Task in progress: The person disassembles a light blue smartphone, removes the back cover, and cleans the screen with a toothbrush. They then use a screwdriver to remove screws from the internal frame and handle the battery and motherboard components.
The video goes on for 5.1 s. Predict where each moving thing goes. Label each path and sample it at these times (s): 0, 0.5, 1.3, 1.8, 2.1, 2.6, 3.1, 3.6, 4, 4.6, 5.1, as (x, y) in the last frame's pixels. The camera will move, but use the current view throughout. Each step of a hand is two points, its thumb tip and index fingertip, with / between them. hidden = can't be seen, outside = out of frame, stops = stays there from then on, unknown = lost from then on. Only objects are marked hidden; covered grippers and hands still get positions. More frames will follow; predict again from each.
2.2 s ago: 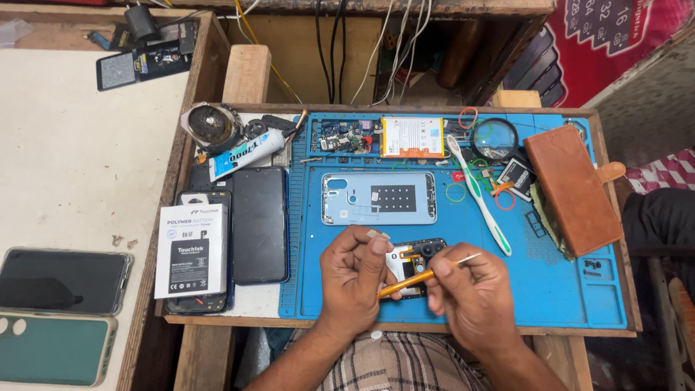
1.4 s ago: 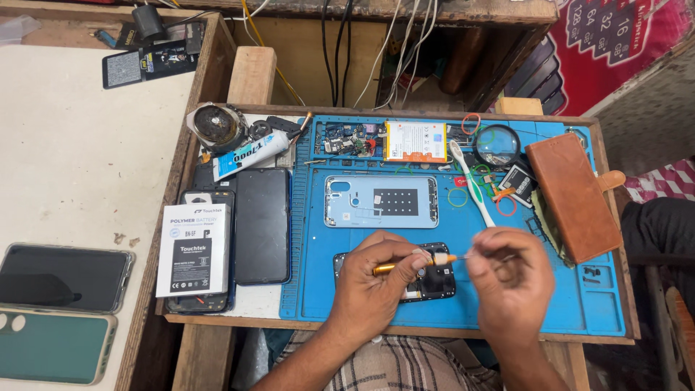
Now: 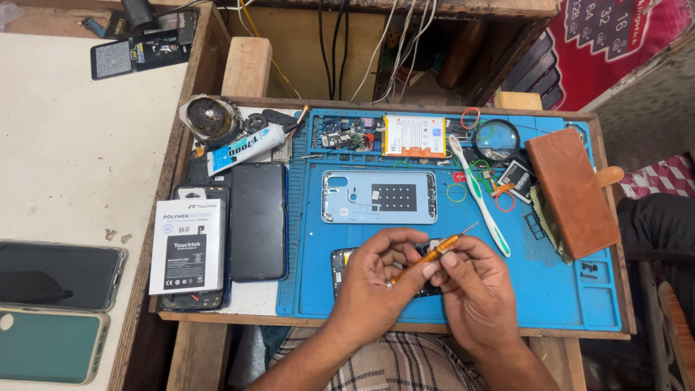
orange precision screwdriver: (430, 256) (431, 253) (420, 255) (427, 268) (424, 269) (428, 278) (424, 275) (400, 275) (391, 246) (385, 225) (403, 222)
white rubber band: hidden hidden hidden hidden hidden hidden hidden hidden hidden (449, 223) (453, 245)
left hand: (432, 271)/(427, 239) (429, 270)/(432, 244) (421, 263)/(423, 246) (423, 275)/(429, 259) (427, 276)/(424, 264) (426, 281)/(415, 271) (420, 282)/(420, 266) (396, 279)/(402, 261) (375, 253)/(393, 245) (421, 240)/(423, 228) (431, 240)/(425, 242)
right hand: (452, 254)/(446, 245) (445, 257)/(438, 250) (439, 267)/(444, 251) (438, 266)/(443, 257) (449, 266)/(438, 253) (442, 286)/(446, 269) (442, 284)/(442, 267) (465, 243)/(462, 235) (435, 170)/(449, 165) (458, 221)/(452, 223) (489, 249)/(475, 254)

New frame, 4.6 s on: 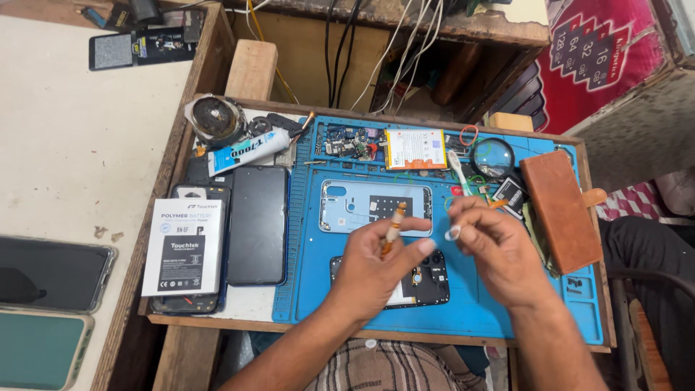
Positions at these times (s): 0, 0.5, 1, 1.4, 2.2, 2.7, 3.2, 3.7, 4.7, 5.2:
orange precision screwdriver: (392, 231) (411, 229) (410, 232) (425, 239) (442, 262) (442, 261) (441, 228) (458, 278) (433, 240) (432, 289)
white rubber band: (454, 232) (459, 254) (450, 269) (457, 272) (496, 242) (448, 271) (475, 268) (493, 278) (460, 271) (453, 298)
left hand: (429, 248)/(429, 236) (437, 248)/(431, 250) (438, 250)/(427, 252) (444, 253)/(434, 251) (434, 273)/(441, 259) (440, 269)/(443, 260) (437, 236)/(448, 241) (444, 284)/(457, 264) (426, 257)/(438, 275) (407, 299)/(421, 279)
right hand: (463, 231)/(457, 233) (494, 260)/(480, 264) (464, 267)/(441, 265) (464, 282)/(447, 282) (487, 272)/(483, 224) (446, 280)/(442, 257) (518, 291)/(498, 299) (526, 287)/(472, 251) (484, 289)/(482, 278) (467, 299)/(449, 272)

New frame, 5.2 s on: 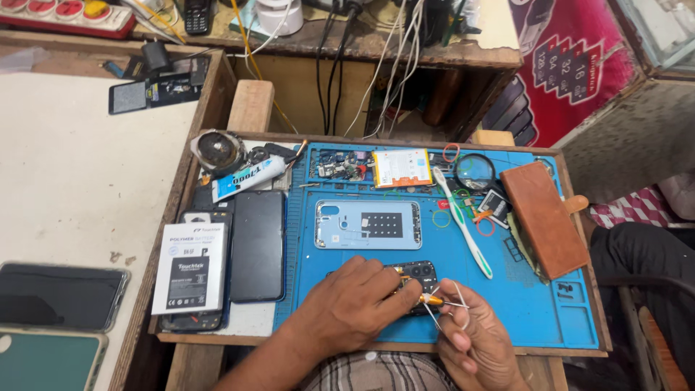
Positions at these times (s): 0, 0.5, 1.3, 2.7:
orange precision screwdriver: (424, 298) (418, 304) (409, 308) (422, 277)
white rubber band: (447, 307) (434, 314) (430, 320) (434, 286)
left hand: (401, 309)/(413, 289) (387, 319)/(408, 296) (379, 317)/(399, 297) (422, 284)/(428, 276)
right hand: (463, 309)/(445, 284) (437, 319)/(422, 296) (440, 318)/(417, 297) (452, 301)/(443, 296)

